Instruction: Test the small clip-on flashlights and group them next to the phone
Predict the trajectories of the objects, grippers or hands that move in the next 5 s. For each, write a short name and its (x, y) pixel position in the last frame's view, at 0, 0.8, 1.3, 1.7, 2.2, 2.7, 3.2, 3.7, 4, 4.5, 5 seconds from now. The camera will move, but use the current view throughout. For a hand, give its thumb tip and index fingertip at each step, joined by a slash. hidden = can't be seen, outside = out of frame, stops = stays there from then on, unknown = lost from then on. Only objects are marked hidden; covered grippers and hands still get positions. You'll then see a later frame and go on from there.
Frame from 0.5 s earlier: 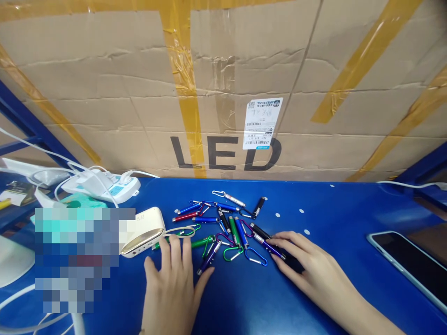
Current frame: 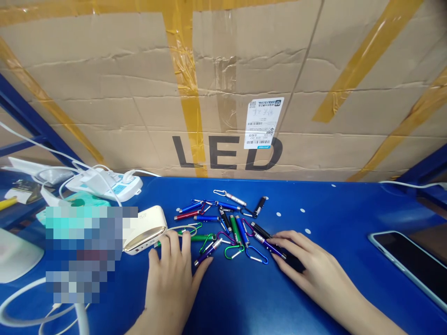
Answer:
red flashlight: (187, 215) (187, 215) (187, 215) (187, 215) (187, 215) (194, 215) (200, 215) (197, 218) (202, 214) (203, 218) (212, 220)
purple flashlight: (207, 252) (207, 252) (213, 249) (220, 247) (213, 254) stops
green flashlight: (199, 238) (199, 238) (211, 228) (212, 233) (214, 239) stops
green flashlight: (163, 241) hidden hidden hidden (199, 246) stops
left hand: (203, 254)/(184, 233) (201, 252)/(183, 237) (206, 248)/(207, 236) (218, 252)/(225, 236) (252, 306)/(267, 287) (207, 224)/(202, 204) (195, 219)/(201, 214) (192, 217)/(197, 215) (198, 217)/(204, 212) (201, 215)/(206, 211) (211, 217)/(204, 212)
right hand: (279, 251)/(266, 243) (278, 250)/(266, 243) (277, 252)/(265, 245) (276, 254)/(263, 241) (278, 251)/(265, 237) (284, 248)/(276, 242) (281, 256)/(274, 251) (286, 253)/(272, 245) (288, 252)/(273, 245) (283, 257)/(272, 247) (279, 259)/(272, 238)

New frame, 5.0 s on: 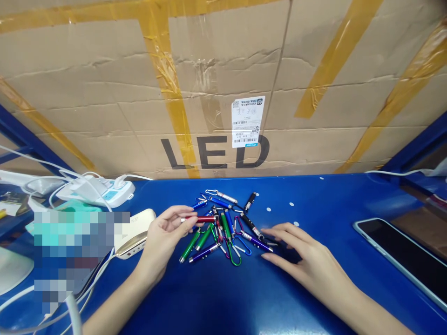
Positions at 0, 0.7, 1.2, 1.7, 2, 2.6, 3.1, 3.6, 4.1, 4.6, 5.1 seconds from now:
red flashlight: (200, 220) (234, 257) (285, 229) (267, 214) (239, 212) stops
red carabiner with end cap: hidden hidden hidden hidden hidden (323, 265) (323, 265) (323, 265) (310, 258) (293, 248) (293, 247)
left hand: (198, 217)/(193, 212) (230, 260)/(224, 258) (222, 252)/(227, 254) (225, 267)/(236, 249) (223, 261)/(232, 241) (258, 297)/(266, 271) outside (316, 318)/(263, 318) (275, 221)/(283, 217) (278, 226)/(287, 222) (279, 247)/(273, 234)
right hand: (266, 252)/(260, 233) (261, 260)/(249, 258) (299, 215)/(287, 220) (275, 227)/(267, 231) (274, 229)/(267, 227) (257, 271)/(258, 255) outside/(239, 279) (275, 310)/(259, 270) (307, 267)/(304, 264) (290, 253)/(286, 247) (277, 256)/(267, 234)

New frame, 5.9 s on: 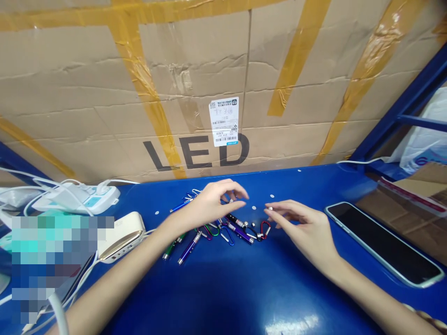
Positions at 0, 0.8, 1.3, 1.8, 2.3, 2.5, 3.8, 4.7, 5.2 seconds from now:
red flashlight: hidden (242, 215) (246, 220) (234, 205) (238, 214) (242, 220) (235, 211) (241, 214) (243, 215)
left hand: (244, 203)/(247, 202) (245, 219)/(248, 217) (249, 228)/(254, 226) (239, 212)/(245, 215) (239, 219)/(246, 225) (241, 225)/(246, 232) (242, 217)/(237, 219) (240, 214)/(247, 210) (234, 218)/(246, 219)
right hand: (267, 211)/(265, 210) (269, 218)/(260, 215) (263, 226)/(256, 225) (258, 222)/(252, 220) (258, 223)/(256, 222) (266, 216)/(262, 213) (259, 220)/(247, 215) (253, 219)/(245, 219) (255, 211)/(245, 210)

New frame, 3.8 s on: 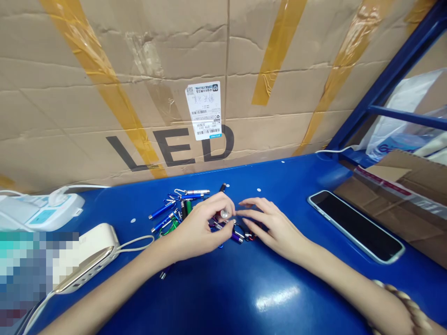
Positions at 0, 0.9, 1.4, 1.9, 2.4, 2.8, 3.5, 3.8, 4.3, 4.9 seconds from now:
red flashlight: (221, 216) (228, 216) (230, 216) (226, 218) (235, 234) (233, 237) (230, 222) (234, 221) (232, 216) (228, 210)
left hand: (229, 220)/(223, 224) (227, 214)/(235, 208) (221, 219)/(233, 220) (241, 223)/(233, 222) (242, 238)/(238, 242) (240, 240)/(238, 243) (238, 228)/(237, 221) (238, 223)/(240, 223) (234, 221)/(247, 223) (234, 208)/(243, 205)
right hand: (247, 220)/(235, 215) (241, 219)/(232, 221) (243, 211)/(232, 210) (250, 204)/(247, 201) (251, 233)/(238, 233) (250, 240)/(232, 238) (246, 214)/(237, 203) (240, 224)/(230, 220) (242, 227)/(231, 218) (250, 209)/(241, 204)

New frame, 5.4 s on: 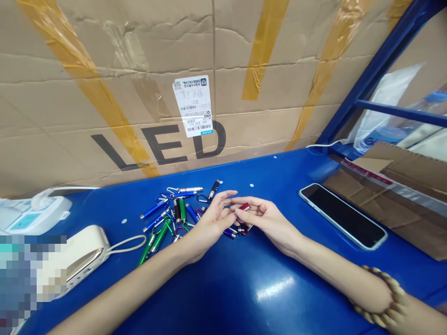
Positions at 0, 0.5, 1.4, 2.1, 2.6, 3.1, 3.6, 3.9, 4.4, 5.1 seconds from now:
red flashlight: (242, 208) (258, 204) hidden (240, 219) (207, 197) (214, 206) (220, 224) (219, 226) (214, 221) (214, 255)
silver button battery: hidden hidden (230, 209) (230, 209) (230, 209) (235, 215) (226, 222) (224, 222) hidden hidden
left hand: (237, 212)/(237, 192) (223, 195)/(225, 183) (220, 200)/(227, 192) (242, 223)/(243, 218) (217, 198)/(210, 200) (218, 208)/(228, 208) (223, 227)/(221, 235) (223, 228)/(220, 236) (219, 223)/(223, 230) (227, 244)/(234, 280)
right hand: (235, 211)/(227, 203) (240, 202)/(238, 197) (258, 198)/(263, 208) (235, 205)/(231, 213) (237, 210)/(227, 204) (236, 216)/(236, 215) (233, 224)/(229, 223) (233, 224)/(229, 225) (233, 227)/(221, 218) (231, 217)/(228, 215)

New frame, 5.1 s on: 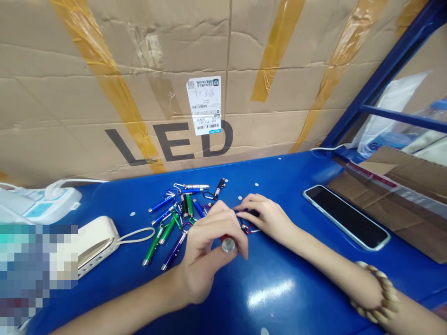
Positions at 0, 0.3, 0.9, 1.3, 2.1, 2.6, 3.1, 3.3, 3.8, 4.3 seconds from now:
red flashlight: (228, 243) (235, 234) (234, 237) (231, 239) (233, 236) (230, 235) (231, 232) (228, 237) (230, 239) (231, 234)
left hand: (240, 233)/(247, 267) (241, 229)/(249, 254) (239, 247)/(240, 257) (239, 247)/(239, 256) (235, 243)/(238, 256) (234, 242)/(236, 254) (236, 238)/(235, 250) (237, 240)/(235, 253) (238, 242)/(237, 253) (238, 237)/(235, 249)
right hand: (237, 214)/(234, 212) (240, 214)/(244, 213) (243, 239)/(236, 238) (242, 245)/(236, 244) (235, 196)/(226, 187) (223, 193)/(224, 190) (235, 226)/(231, 221) (234, 234)/(231, 225) (241, 234)/(234, 234) (245, 233)/(235, 226)

